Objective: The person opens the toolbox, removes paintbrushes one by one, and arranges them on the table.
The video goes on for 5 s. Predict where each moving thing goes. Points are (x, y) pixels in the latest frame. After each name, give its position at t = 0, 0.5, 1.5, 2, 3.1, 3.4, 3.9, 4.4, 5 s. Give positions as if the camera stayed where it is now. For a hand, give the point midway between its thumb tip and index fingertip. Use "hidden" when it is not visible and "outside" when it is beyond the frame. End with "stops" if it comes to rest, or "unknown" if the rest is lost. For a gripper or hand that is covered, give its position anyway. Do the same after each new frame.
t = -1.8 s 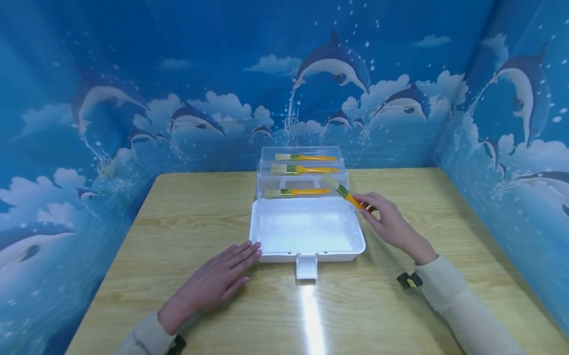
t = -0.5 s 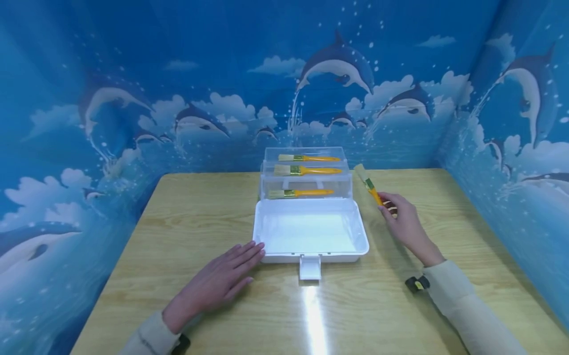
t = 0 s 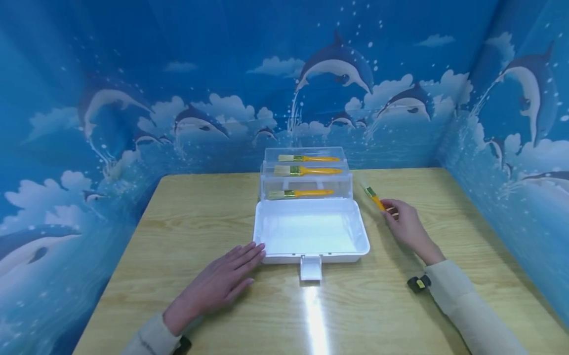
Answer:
wide paintbrush with orange handle: (376, 199) (376, 207) (369, 210) (367, 210) (367, 210) (368, 211) (366, 212) (368, 216) (368, 216)
right hand: (383, 207) (381, 214) (376, 217) (374, 218) (372, 220) (372, 218) (375, 213) (377, 203) (371, 203)

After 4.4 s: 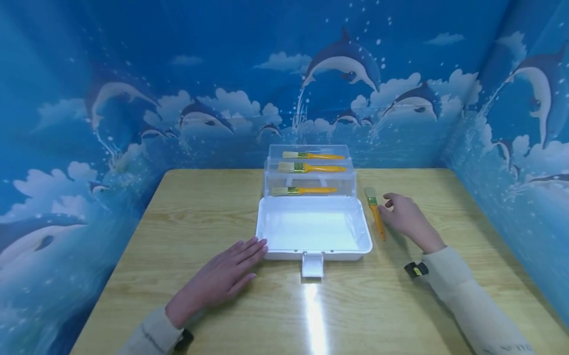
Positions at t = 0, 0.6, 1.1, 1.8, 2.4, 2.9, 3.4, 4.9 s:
right hand: (381, 202) (374, 202) (358, 207) (330, 207) (321, 195) (316, 193) (312, 194) (307, 197)

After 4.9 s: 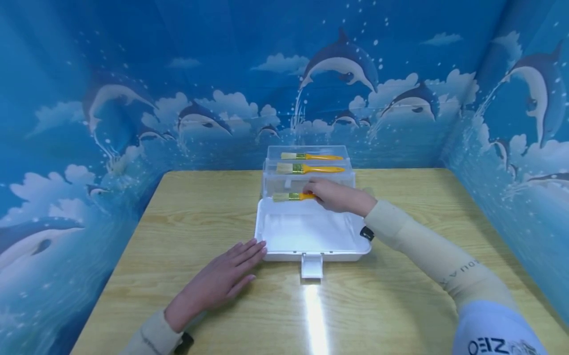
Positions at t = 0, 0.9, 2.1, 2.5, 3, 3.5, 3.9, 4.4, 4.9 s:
medium paintbrush with orange handle: (305, 196) (304, 194) (310, 191) (313, 191) (318, 191) (324, 190) (328, 189) (337, 188) (344, 187)
right hand: (306, 198) (306, 196) (314, 195) (317, 194) (323, 194) (329, 193) (333, 192) (342, 192) (349, 189)

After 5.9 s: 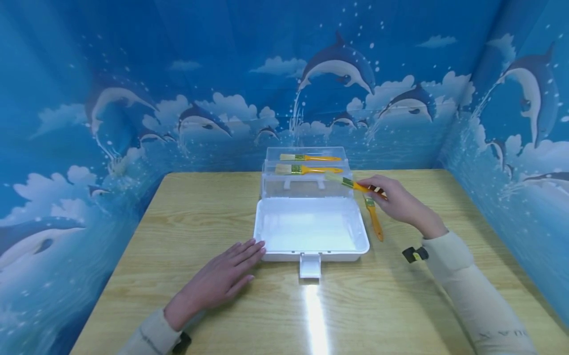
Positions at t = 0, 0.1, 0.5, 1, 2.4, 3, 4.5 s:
medium paintbrush with orange handle: (357, 186) (358, 186) (365, 187) (370, 189) (381, 191) (384, 194) (390, 201)
right hand: (361, 189) (363, 189) (370, 190) (375, 193) (384, 195) (387, 198) (394, 205)

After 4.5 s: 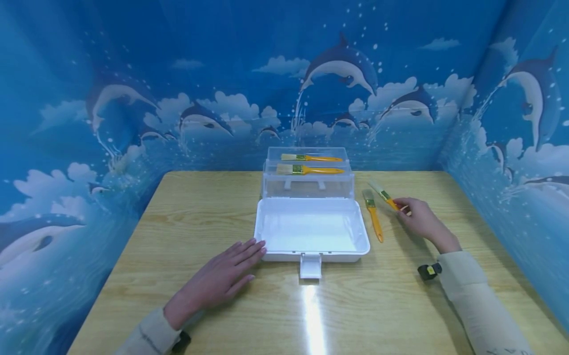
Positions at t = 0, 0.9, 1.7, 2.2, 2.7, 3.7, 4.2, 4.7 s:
medium paintbrush with orange handle: (391, 202) (393, 208) (393, 212) (392, 213) (390, 215) stops
right hand: (395, 206) (397, 211) (397, 214) (394, 217) stops

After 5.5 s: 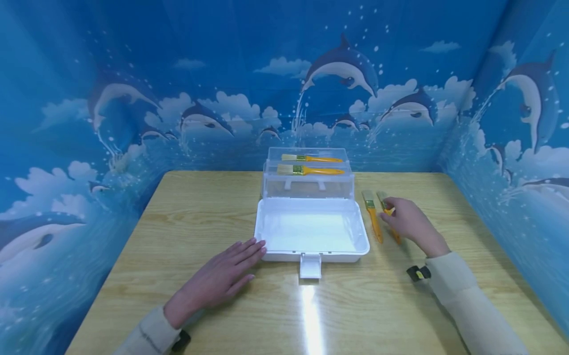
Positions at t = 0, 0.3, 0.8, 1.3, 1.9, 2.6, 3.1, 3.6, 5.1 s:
right hand: (381, 209) (373, 206) (360, 206) (352, 197) (335, 187) (314, 178) (312, 171) stops

